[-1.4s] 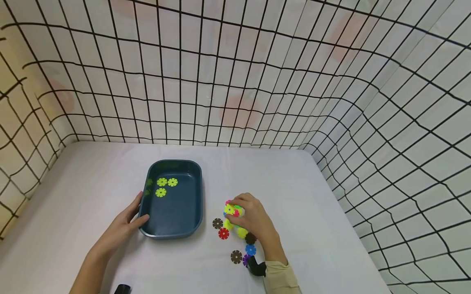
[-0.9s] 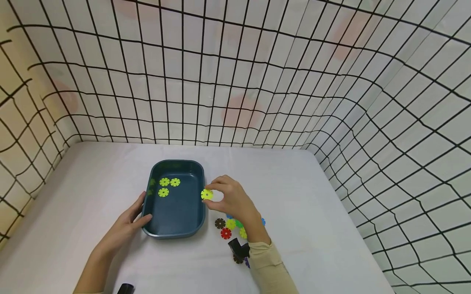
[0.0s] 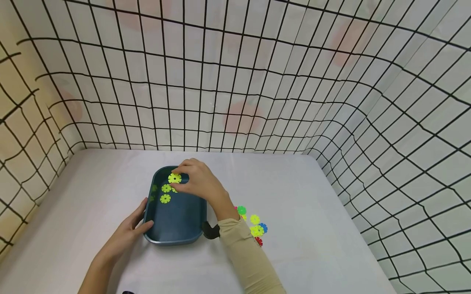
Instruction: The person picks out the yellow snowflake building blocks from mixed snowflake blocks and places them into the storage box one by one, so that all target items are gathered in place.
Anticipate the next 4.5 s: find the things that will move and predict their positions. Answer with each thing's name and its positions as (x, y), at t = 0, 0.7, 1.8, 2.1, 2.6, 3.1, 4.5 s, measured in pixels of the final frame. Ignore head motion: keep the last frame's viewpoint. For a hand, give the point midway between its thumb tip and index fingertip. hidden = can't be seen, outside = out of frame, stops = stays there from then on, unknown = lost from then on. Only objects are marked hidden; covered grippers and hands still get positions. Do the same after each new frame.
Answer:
yellow snowflake block: (174, 178) (172, 181) (175, 193) stops
right hand: (176, 181) (173, 182) (177, 193) (178, 195) (176, 197) (174, 185) (232, 205)

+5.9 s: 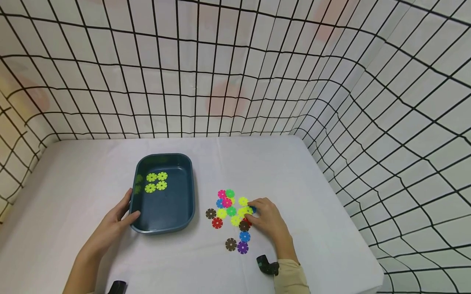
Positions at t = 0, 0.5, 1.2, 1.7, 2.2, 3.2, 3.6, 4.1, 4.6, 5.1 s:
yellow snowflake block: (249, 211) (249, 210) (249, 209) (249, 208) (245, 202) (219, 187) (196, 179) (171, 172) (157, 172) (150, 178)
right hand: (249, 210) (250, 209) (250, 209) (250, 207) (246, 203) (220, 187) (198, 180) (173, 173) (158, 173) (150, 177)

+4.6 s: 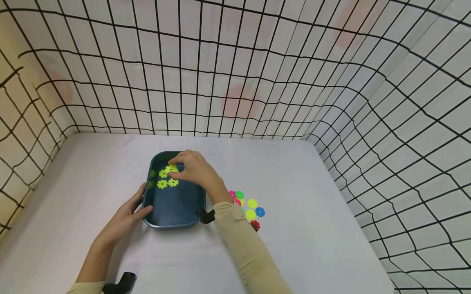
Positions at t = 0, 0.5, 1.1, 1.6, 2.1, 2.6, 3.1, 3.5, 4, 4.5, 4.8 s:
yellow snowflake block: (171, 169) (164, 174) (160, 182) (161, 188) (162, 194) stops
right hand: (172, 170) (164, 174) (162, 184) (162, 193) (160, 190) (161, 181) (167, 171) (203, 169) (234, 183) (249, 199) (253, 202)

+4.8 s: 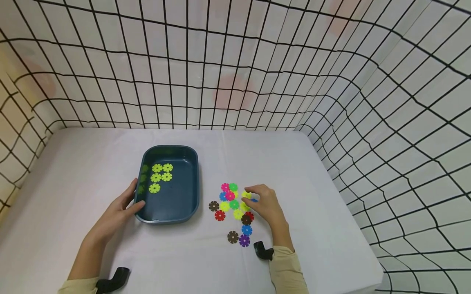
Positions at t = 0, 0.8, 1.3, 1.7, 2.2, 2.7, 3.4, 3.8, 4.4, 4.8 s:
yellow snowflake block: (238, 214) (238, 214) (238, 213) (238, 213) (239, 214) (235, 207) (226, 194) (199, 178) (175, 165) (164, 162)
right hand: (247, 195) (239, 214) (240, 215) (241, 215) (242, 215) (238, 208) (229, 195) (203, 181) (179, 167) (168, 163)

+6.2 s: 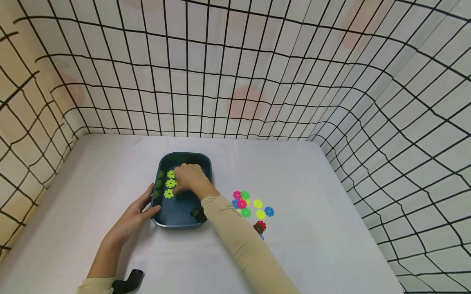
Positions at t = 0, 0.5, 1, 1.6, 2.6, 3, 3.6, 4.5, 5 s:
right hand: (180, 189) (181, 189) (180, 179) (209, 174) (239, 212) stops

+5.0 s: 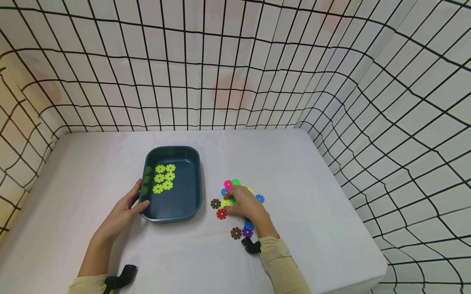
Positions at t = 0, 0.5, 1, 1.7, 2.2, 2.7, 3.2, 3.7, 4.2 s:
yellow snowflake block: (226, 203) (227, 201) (219, 192) (190, 175) (167, 170) (155, 177) (152, 185) (155, 192) (158, 199)
right hand: (228, 204) (228, 202) (221, 193) (192, 176) (169, 172) (157, 177) (156, 185) (158, 194) (158, 197)

